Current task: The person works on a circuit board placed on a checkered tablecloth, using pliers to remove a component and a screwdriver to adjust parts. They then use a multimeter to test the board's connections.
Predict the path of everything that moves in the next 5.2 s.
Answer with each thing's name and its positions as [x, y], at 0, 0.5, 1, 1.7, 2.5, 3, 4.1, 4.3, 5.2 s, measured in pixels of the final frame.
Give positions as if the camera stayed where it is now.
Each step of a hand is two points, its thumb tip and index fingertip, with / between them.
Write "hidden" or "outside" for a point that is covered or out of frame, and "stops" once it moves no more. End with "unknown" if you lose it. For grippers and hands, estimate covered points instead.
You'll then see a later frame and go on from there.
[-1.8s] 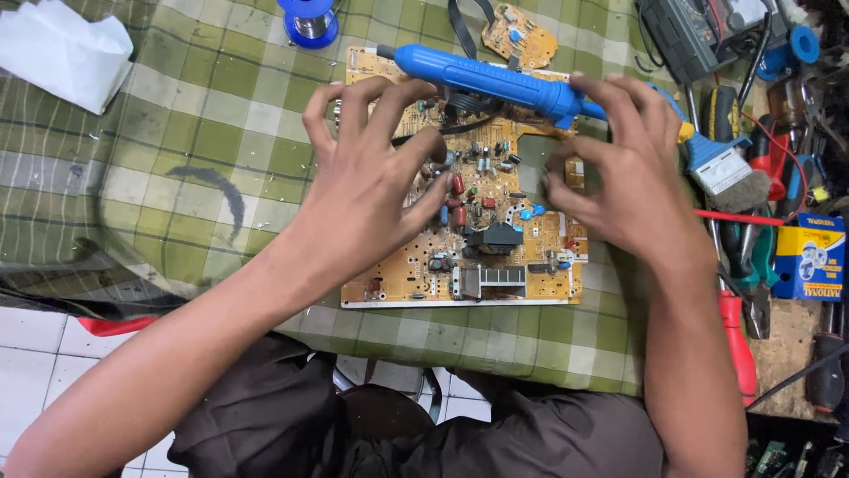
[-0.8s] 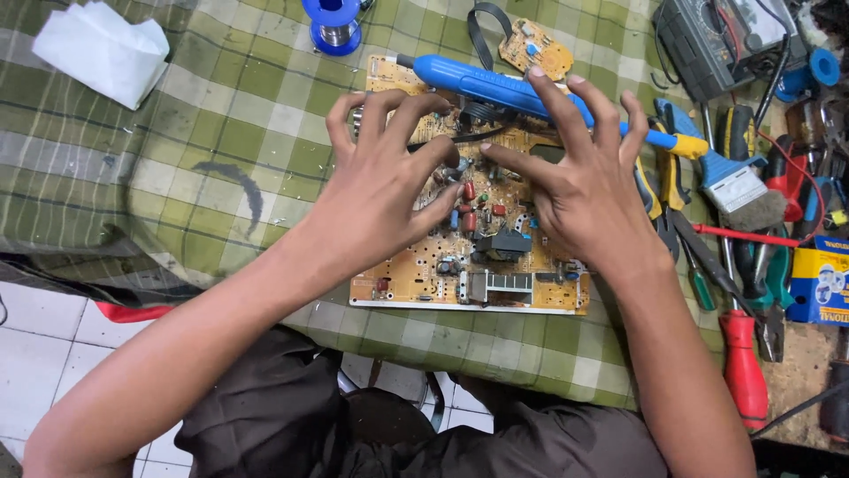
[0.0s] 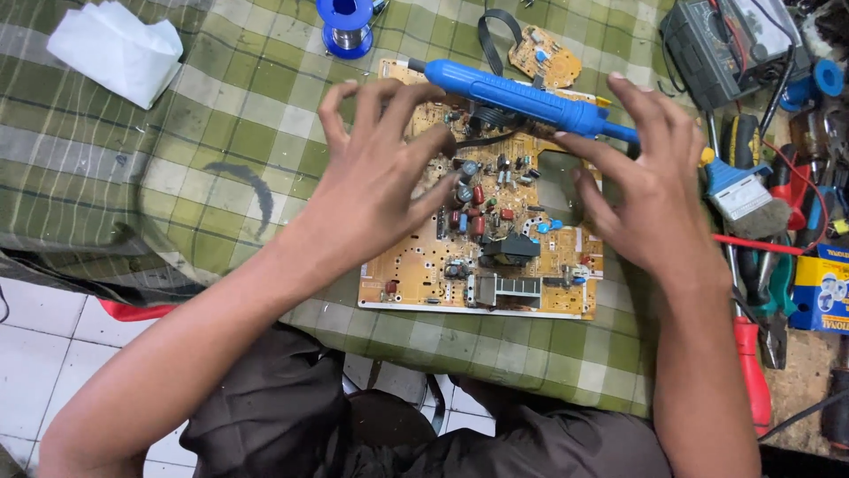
orange circuit board: [483, 191] [480, 189] [495, 193] [500, 190] [506, 190] [509, 188] [478, 198] [472, 199] [468, 200]
blue desoldering pump: [557, 109] [555, 107] [566, 112] [709, 114] [696, 118] [691, 135] stops
thin green-handled screwdriver: [697, 274] [697, 274] [697, 274] [697, 274] [697, 274] [697, 274] [635, 330] [632, 324] [623, 318]
left hand: [457, 186]/[441, 146] [466, 204]/[452, 163] [493, 223]/[482, 180] [503, 328]/[542, 244] [468, 284]/[518, 258] [495, 312]/[508, 264] [523, 343]/[529, 263] [525, 334]/[535, 262] [524, 316]/[523, 285]
right hand: [575, 177]/[562, 136] [528, 219]/[528, 197] [612, 164]/[624, 115] [724, 145]/[748, 117] [692, 153]/[709, 137] outside [651, 343]/[650, 332] [652, 336]/[646, 328] [640, 328]/[635, 315]

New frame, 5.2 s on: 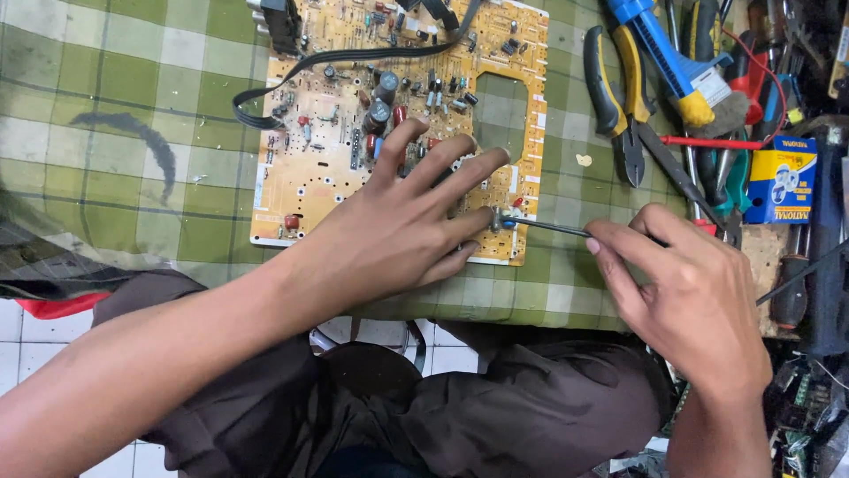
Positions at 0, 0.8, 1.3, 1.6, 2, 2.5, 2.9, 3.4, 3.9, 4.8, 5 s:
orange circuit board: [403, 122] [404, 118] [410, 120] [409, 118] [412, 119] [419, 118] [424, 116] [414, 118] stops
thin green-handled screwdriver: [584, 235] [580, 234] [587, 240] [589, 243] [603, 242] [604, 251] [598, 252] [645, 211] [636, 208] [620, 203] [620, 203]
small glass fuse: [496, 219] hidden hidden hidden hidden hidden hidden [525, 214] [526, 182] [534, 150] [546, 148]
left hand: [480, 247]/[476, 213] [438, 227]/[495, 203] [474, 224]/[504, 208] [472, 240]/[508, 228] [510, 240]/[511, 225] [507, 242]/[519, 222] [502, 260]/[509, 251] [555, 229]/[530, 226] [527, 206]/[517, 194] [494, 240]/[494, 165] [505, 252]/[481, 167]
right hand: [601, 242]/[595, 229] [593, 237]/[588, 234] [602, 245]/[596, 233] [607, 245]/[603, 240] [623, 246]/[620, 243] [630, 256]/[627, 250] [623, 255]/[618, 252] [669, 228]/[671, 209] [553, 223]/[578, 173] [566, 145]/[575, 135] [582, 151]/[584, 138]

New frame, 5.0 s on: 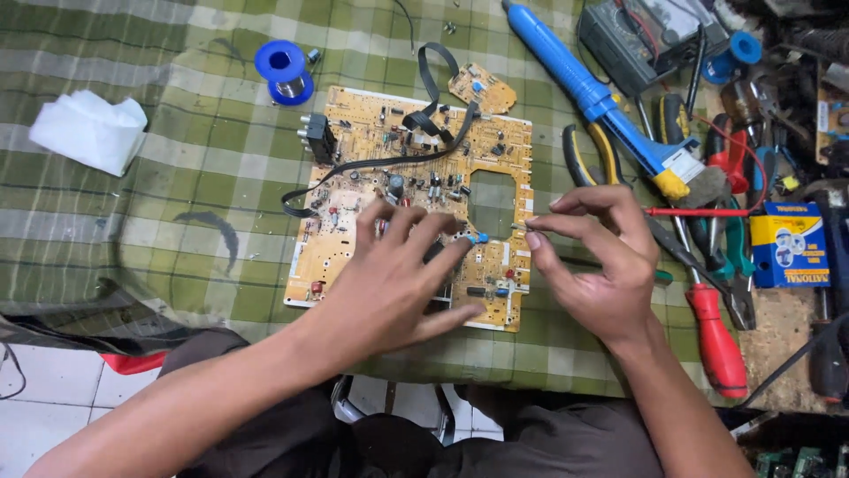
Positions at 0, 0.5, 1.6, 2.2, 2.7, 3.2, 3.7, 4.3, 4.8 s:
orange circuit board: [417, 207] [418, 215] [406, 100] [395, 130] stops
small glass fuse: [520, 224] [553, 231] [533, 242] [505, 229] stops
blue-handled paintbrush: [677, 159] [677, 159] [677, 159] [677, 159] [677, 159] [678, 154] [638, 214] [573, 312] [493, 322]
left hand: [484, 310]/[462, 242] [486, 320]/[444, 255] [472, 181]/[456, 123] [440, 227]/[429, 184] [440, 225]/[430, 181] [436, 225]/[427, 183] [424, 207]/[408, 175] [424, 214]/[408, 182] [410, 198]/[392, 172]
right hand: [534, 227]/[536, 217] [576, 245]/[581, 244] [547, 255]/[550, 244] [631, 223]/[636, 198] [678, 245]/[701, 221] [670, 164]/[686, 161] unknown

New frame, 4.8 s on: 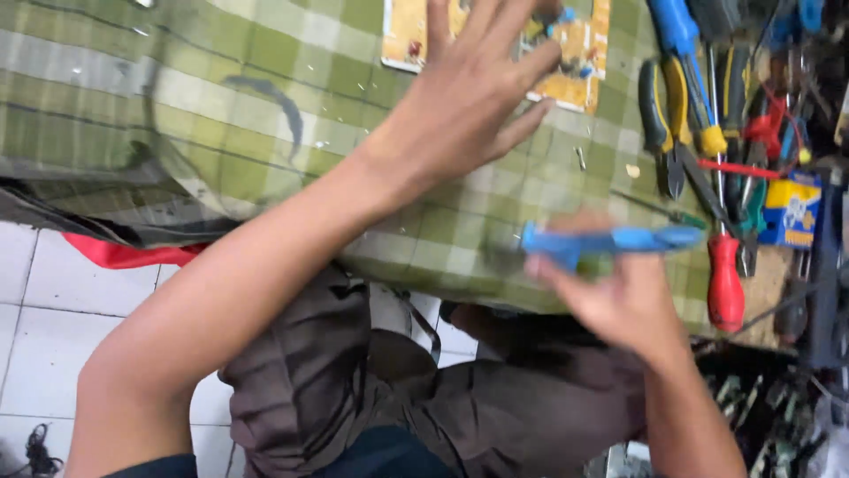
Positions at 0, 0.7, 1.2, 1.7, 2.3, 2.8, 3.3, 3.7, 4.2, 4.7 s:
small glass fuse: [580, 158] [580, 158] [580, 158] [580, 158] [580, 158] [580, 158] [543, 105] [495, 35] outside hidden
blue-handled paintbrush: [592, 242] [511, 197] [501, 245] [606, 221] [736, 222] [832, 184] [754, 161] [663, 161] [660, 124] [505, 170]
left hand: [543, 98]/[541, 62] [455, 77]/[450, 30] [362, 63]/[346, 16] unknown
right hand: [539, 243]/[548, 222] [448, 213]/[452, 191] [446, 246]/[437, 224] [543, 239]/[555, 208] [657, 226]/[665, 205] [756, 170]/[778, 148] [694, 148]/[710, 126] [631, 154]/[635, 129] [585, 152]/[585, 132] [448, 183]/[436, 159]

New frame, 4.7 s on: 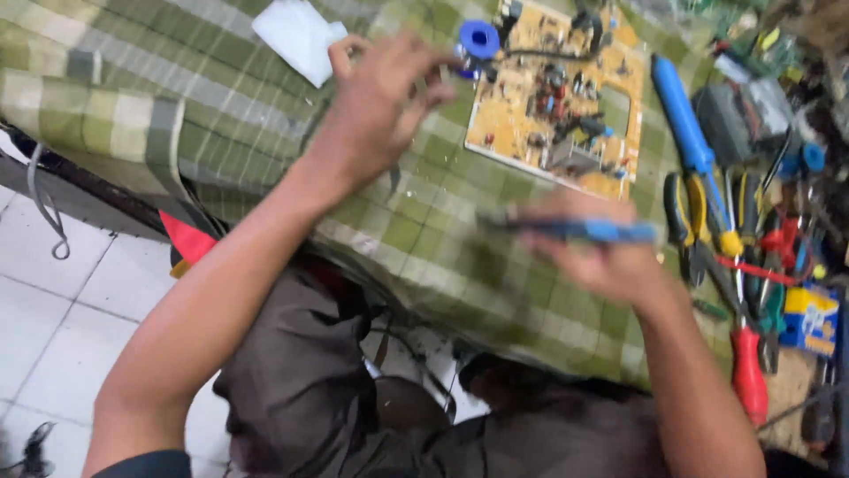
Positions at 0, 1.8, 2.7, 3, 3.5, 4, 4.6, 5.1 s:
blue-handled paintbrush: [568, 228] [483, 219] outside outside outside outside outside outside
gray analog multimeter with leads: [743, 119] [743, 119] [743, 119] [743, 119] [743, 119] [743, 119] [743, 119] [763, 118]
left hand: [457, 91]/[466, 69] [465, 76]/[439, 85] [554, 215]/[579, 203] [558, 236]/[596, 235] [606, 260]/[615, 252] [583, 238]/[615, 240] [584, 255]/[585, 246] [595, 255]/[593, 247]
right hand: [523, 231]/[516, 214] [432, 243]/[421, 227] [744, 214]/[751, 180] [767, 240]/[828, 222] [739, 218]/[747, 205] [790, 208]/[801, 197] [793, 197]/[807, 198] [731, 155]/[773, 150]

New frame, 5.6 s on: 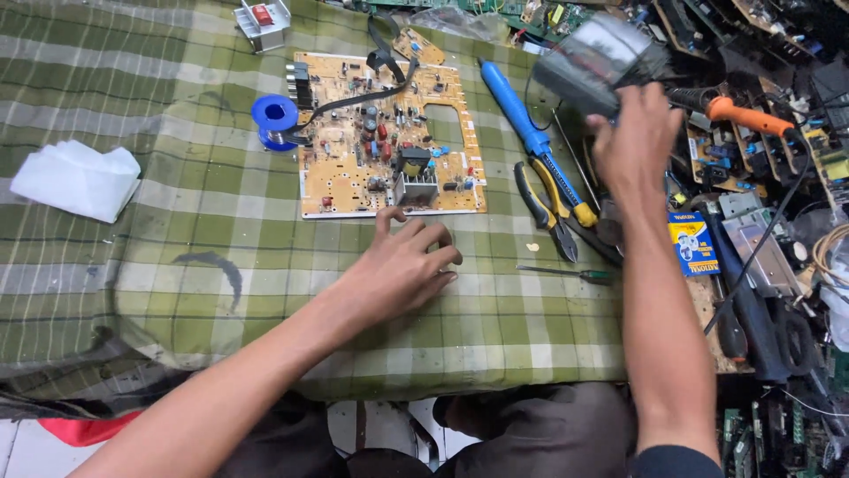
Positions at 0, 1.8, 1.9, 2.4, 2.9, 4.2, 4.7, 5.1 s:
gray analog multimeter with leads: [600, 64] outside outside [659, 154] [675, 192] [663, 176] [520, 211] [524, 187]
left hand: [450, 277]/[450, 259] [535, 276]/[515, 181] [564, 280]/[532, 163] [668, 229]/[612, 164] [683, 271]/[631, 188] unknown
right hand: [590, 116]/[619, 96] outside outside [664, 271]/[704, 251] [801, 198]/[710, 190] [741, 167]/[696, 140] [566, 192]/[551, 198] [568, 172]/[561, 186]

